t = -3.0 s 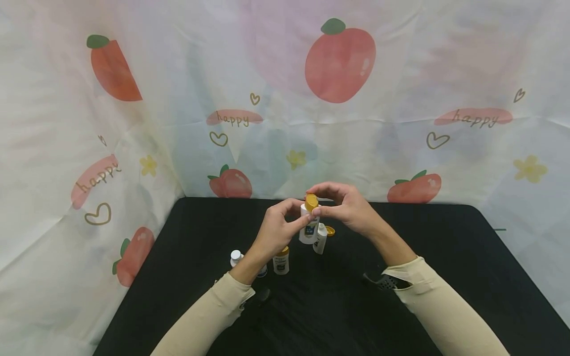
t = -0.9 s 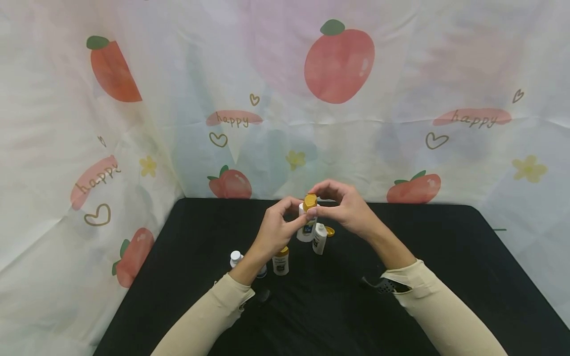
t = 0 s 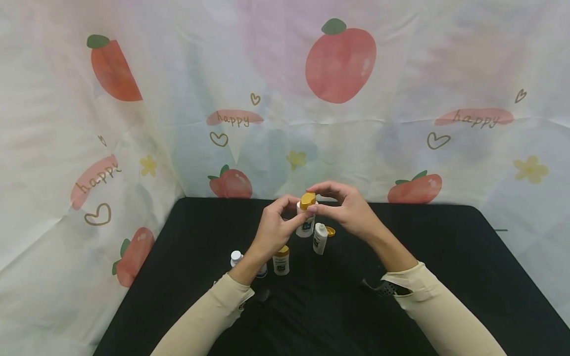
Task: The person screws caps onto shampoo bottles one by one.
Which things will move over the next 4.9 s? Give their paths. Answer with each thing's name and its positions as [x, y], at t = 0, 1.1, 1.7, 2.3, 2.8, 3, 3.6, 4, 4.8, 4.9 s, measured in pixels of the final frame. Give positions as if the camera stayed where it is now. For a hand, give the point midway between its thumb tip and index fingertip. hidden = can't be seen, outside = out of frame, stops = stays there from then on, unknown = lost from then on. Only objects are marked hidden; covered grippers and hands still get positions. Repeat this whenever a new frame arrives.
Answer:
white shampoo bottle: [305, 221] [306, 220] [307, 222] [307, 218] [309, 221] [309, 222] [307, 220] [307, 226] [305, 235] [305, 238]
gold bottle cap: [308, 201] [308, 201] [308, 201] [309, 198] [311, 198] [312, 199] [310, 198] [310, 206] [308, 217] [308, 219]
left hand: [319, 210] [319, 210] [319, 211] [319, 209] [321, 211] [321, 211] [320, 210] [320, 217] [318, 227] [318, 229]
right hand: [320, 200] [319, 202] [319, 202] [320, 200] [319, 200] [320, 200] [320, 201] [320, 207] [320, 219] [320, 221]

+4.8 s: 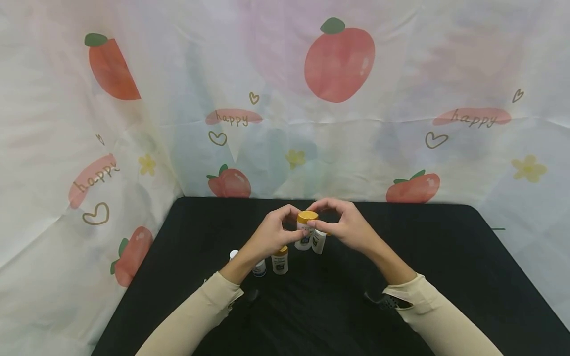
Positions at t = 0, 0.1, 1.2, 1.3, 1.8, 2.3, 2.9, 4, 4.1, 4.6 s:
white shampoo bottle: [304, 234] [304, 237] [305, 249] [305, 249] [305, 254] [305, 259] stops
gold bottle cap: [307, 217] [307, 218] [306, 232] [306, 233] [305, 239] [305, 244] stops
left hand: [317, 226] [317, 228] [316, 241] [316, 241] [315, 246] [314, 251] [314, 254] [317, 239] [318, 238] [322, 225]
right hand: [319, 218] [319, 220] [317, 233] [317, 234] [317, 238] [315, 244] [315, 248] [328, 242] [330, 238] [340, 224]

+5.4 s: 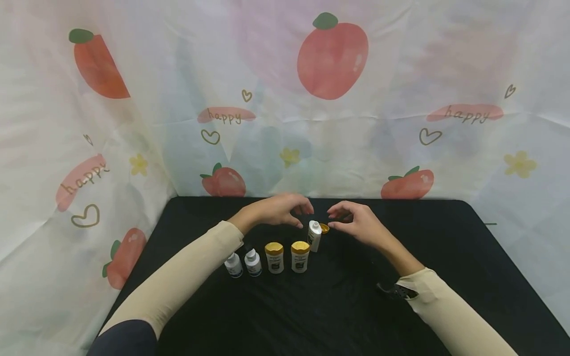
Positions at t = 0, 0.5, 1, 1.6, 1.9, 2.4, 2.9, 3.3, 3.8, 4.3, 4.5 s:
white shampoo bottle: [313, 236] [313, 236] [313, 236] [311, 235] [311, 233] [310, 221] [303, 213] [296, 207] [289, 200] stops
gold bottle cap: [324, 227] [324, 227] [324, 227] [324, 226] [325, 227] [323, 227] [323, 226] [322, 224] [324, 218] [324, 213] [323, 212]
left hand: [318, 220] [325, 227] [325, 232] [322, 230] [323, 229] [321, 216] [315, 206] [308, 199] [301, 193] stops
right hand: [338, 218] [336, 220] [334, 221] [332, 224] [330, 226] [329, 229] [331, 227] [329, 225] [329, 219] [331, 213] [330, 212]

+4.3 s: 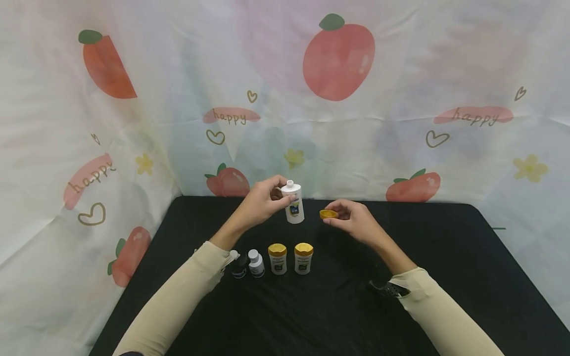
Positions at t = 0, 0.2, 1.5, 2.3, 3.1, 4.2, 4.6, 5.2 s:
white shampoo bottle: [293, 203] [293, 204] [289, 216] [301, 224] stops
gold bottle cap: [329, 215] [327, 214] [325, 208] [321, 202] [310, 201] stops
left hand: [305, 194] [305, 195] [302, 206] [316, 213] [319, 214] [319, 211] stops
right hand: [335, 215] [335, 214] [334, 208] [330, 202] [321, 201] stops

